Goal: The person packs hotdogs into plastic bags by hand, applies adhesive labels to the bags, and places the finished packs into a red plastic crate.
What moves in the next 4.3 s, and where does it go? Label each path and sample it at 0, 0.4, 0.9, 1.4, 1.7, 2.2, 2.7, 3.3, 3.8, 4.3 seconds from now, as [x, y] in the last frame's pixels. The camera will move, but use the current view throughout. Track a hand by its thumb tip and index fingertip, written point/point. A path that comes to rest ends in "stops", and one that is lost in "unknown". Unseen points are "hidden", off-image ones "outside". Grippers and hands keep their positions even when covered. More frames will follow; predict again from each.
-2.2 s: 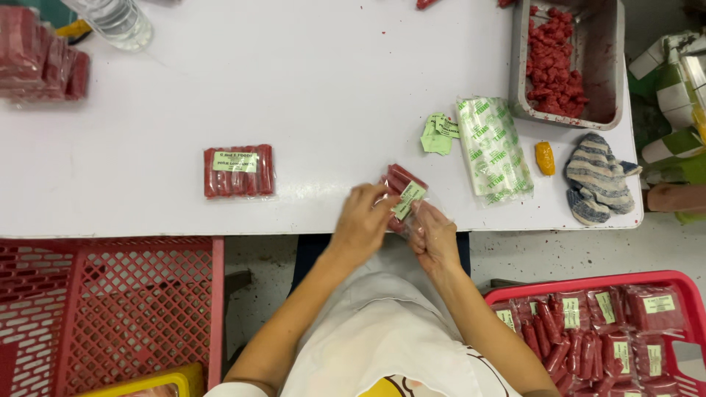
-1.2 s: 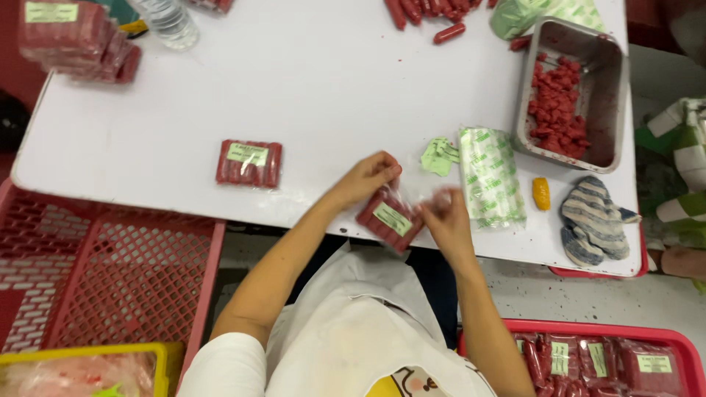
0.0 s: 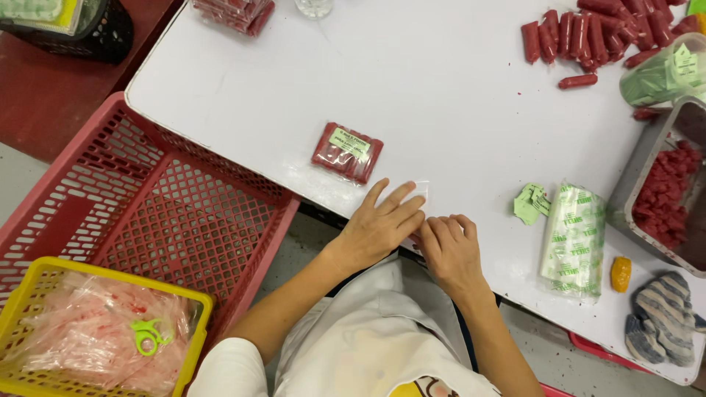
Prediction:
labeled hotdog pack: [417, 226] [415, 219] [337, 144] [327, 147] stops
clear plastic bag: hidden hidden hidden hidden hidden hidden hidden [603, 321] [530, 247] [460, 193]
bunch of red hotdogs: hidden hidden hidden hidden hidden outside outside outside outside [508, 260]
left hand: [414, 218]/[428, 208] [401, 225]/[397, 192] [339, 134]/[330, 113] [586, 312]/[593, 309] [601, 299]/[602, 296] [605, 306]/[604, 309] [589, 292]/[588, 297] [590, 310]/[604, 315] [523, 205]/[534, 214] [475, 246]/[472, 241]
right hand: [415, 233]/[418, 220] [424, 240]/[446, 208] [403, 192]/[405, 170] [551, 368]/[556, 358] outside outside outside outside outside [519, 254]/[525, 239]

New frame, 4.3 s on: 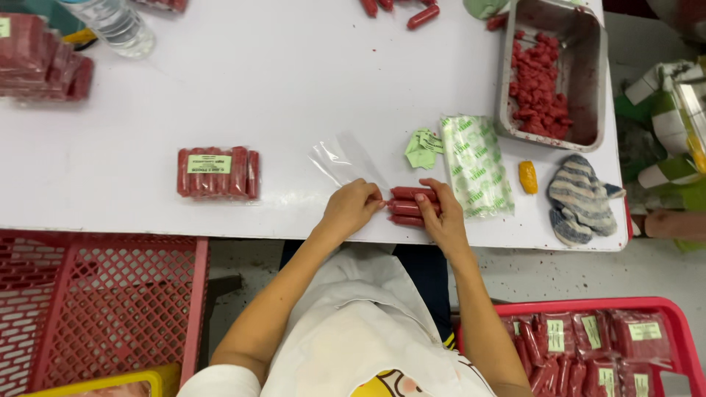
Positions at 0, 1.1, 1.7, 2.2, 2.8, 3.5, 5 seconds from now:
clear plastic bag: [346, 162] [334, 185] [320, 156] [334, 169] [345, 163] [356, 191] [380, 212]
bunch of red hotdogs: [411, 205] [420, 226] [380, 201] [410, 193] [375, 185] [355, 192] [363, 203]
left hand: [381, 205]/[378, 201] [344, 229]/[345, 231] [353, 177]/[359, 177] [377, 197]/[373, 197] [382, 198]/[383, 195] [407, 207]/[407, 203] [348, 199]/[343, 190]
right hand: [417, 196]/[419, 180] [430, 240]/[439, 207] [386, 221]/[389, 198] [410, 214]/[427, 196] [380, 209]/[393, 188] [372, 220]/[379, 196] [433, 258]/[419, 245]

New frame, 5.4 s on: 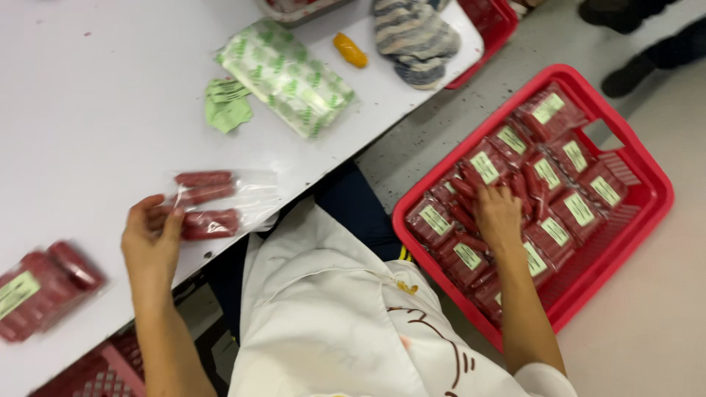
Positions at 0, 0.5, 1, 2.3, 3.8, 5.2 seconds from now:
clear plastic bag: [223, 203] [204, 209] [166, 226] [133, 237] [144, 210] [173, 230]
bunch of red hotdogs: [205, 204] [194, 211] [166, 226] [126, 234] [132, 205] [159, 229]
single red hotdog: hidden [242, 201] [188, 213] hidden hidden hidden
green paper label: hidden hidden hidden hidden [216, 117] [212, 226]
left hand: [177, 211]/[164, 199] [185, 211]/[173, 198] [180, 226]/[158, 207] [193, 261]/[195, 259] [207, 184]/[182, 162] [183, 257]/[183, 249]
right hand: [477, 200]/[481, 185] [259, 199]/[255, 188] [212, 211]/[198, 202] [187, 232]/[154, 216] [242, 123]/[232, 119] [227, 207]/[235, 213]

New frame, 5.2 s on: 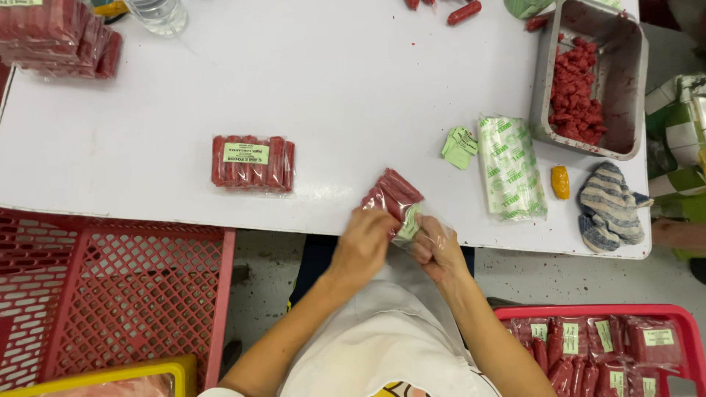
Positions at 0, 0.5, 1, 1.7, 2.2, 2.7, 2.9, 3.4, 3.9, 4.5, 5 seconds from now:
clear plastic bag: [399, 206] [392, 202] [395, 200] [407, 229] [370, 216] [370, 194] [355, 186] [248, 160] [254, 169] stops
bunch of red hotdogs: [392, 198] [384, 196] [394, 195] [404, 231] [368, 214] [370, 194] [354, 186] [248, 160] [254, 171] stops
green paper label: [409, 222] [400, 205] [398, 200] [410, 230] [384, 218] [356, 205] [345, 200] [247, 152] [258, 168] stops
left hand: [387, 229]/[395, 224] [409, 246]/[422, 239] [389, 222]/[391, 208] [417, 190]/[414, 184] [364, 229]/[360, 229] [345, 208]/[349, 191] [325, 207]/[319, 189] [225, 149]/[208, 130] [533, 216]/[545, 209] [542, 219]/[543, 213] [556, 268]/[559, 268]
right hand: [417, 216]/[419, 224] [405, 206]/[411, 222] [409, 200]/[403, 212] [424, 220]/[445, 206] [390, 232]/[390, 226] [377, 208]/[373, 179] [366, 198]/[374, 160] [320, 185]/[318, 162] [519, 287]/[519, 279] [550, 299]/[545, 291] outside

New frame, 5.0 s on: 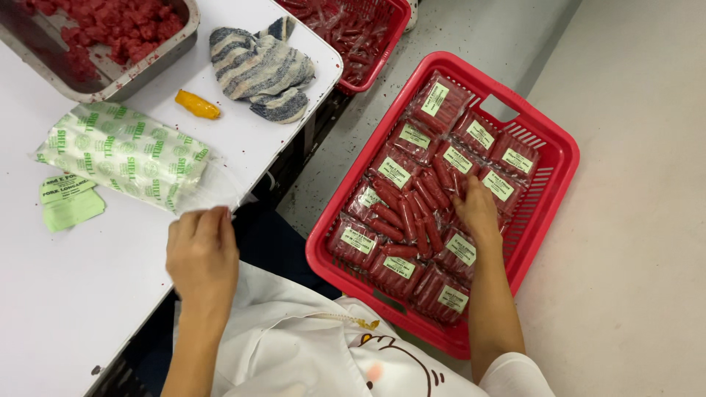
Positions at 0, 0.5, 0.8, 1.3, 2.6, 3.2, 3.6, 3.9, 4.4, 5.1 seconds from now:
clear plastic bag: [214, 185] [11, 315] [56, 292] outside outside outside outside [3, 355] [57, 325] [22, 360]
bunch of red hotdogs: [450, 178] [443, 162] [449, 176] [445, 175] [91, 315] [59, 320] [20, 318] [29, 345] [73, 312] [40, 348]
left hand: [219, 215]/[218, 215] [35, 330]/[31, 327] [114, 304]/[102, 303] [16, 351]/[16, 351] [86, 313]/[95, 300] [14, 344]/[24, 332] [50, 323]/[49, 317] [128, 293]/[120, 293] [83, 322]/[75, 310] [91, 352]/[37, 343]
right hand: [452, 198]/[465, 187] [437, 177]/[449, 160] [445, 187]/[459, 170] [435, 188]/[450, 165] [120, 314]/[101, 293] [82, 318]/[55, 311] [88, 312]/[65, 307] [100, 329]/[72, 328] [110, 293]/[74, 279] [102, 314]/[82, 332]

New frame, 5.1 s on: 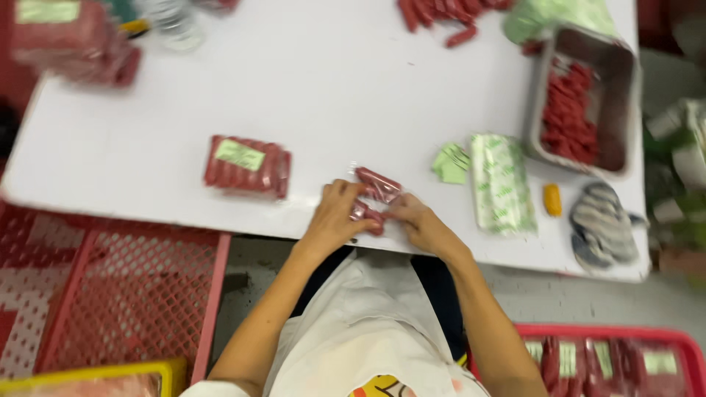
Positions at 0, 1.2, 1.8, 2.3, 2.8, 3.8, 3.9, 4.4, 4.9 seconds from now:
clear plastic bag: [378, 200] [378, 200] [356, 186] [343, 172] [361, 183] [394, 185] [394, 185] [379, 183] [369, 183]
bunch of red hotdogs: [374, 200] [359, 195] [356, 185] [343, 169] [354, 179] [367, 168] stops
single red hotdog: hidden [435, 228] [359, 190] hidden hidden hidden hidden hidden hidden
green paper label: hidden hidden hidden hidden hidden hidden hidden [454, 156] [432, 206]
left hand: [380, 229]/[367, 193] [338, 189]/[338, 174] [341, 187]/[340, 170] [370, 196]/[370, 183] [358, 231]/[361, 220] [379, 226]/[389, 217] [383, 230]/[392, 222] [397, 229]/[407, 223] [425, 198]/[421, 171]
right hand: [399, 218]/[382, 213] [442, 236]/[442, 222] [375, 212]/[371, 208] [373, 182]/[372, 171] [362, 199]/[359, 177] [493, 214]/[491, 210] [483, 190]/[482, 186] [452, 173]/[454, 172] [439, 201]/[436, 201]

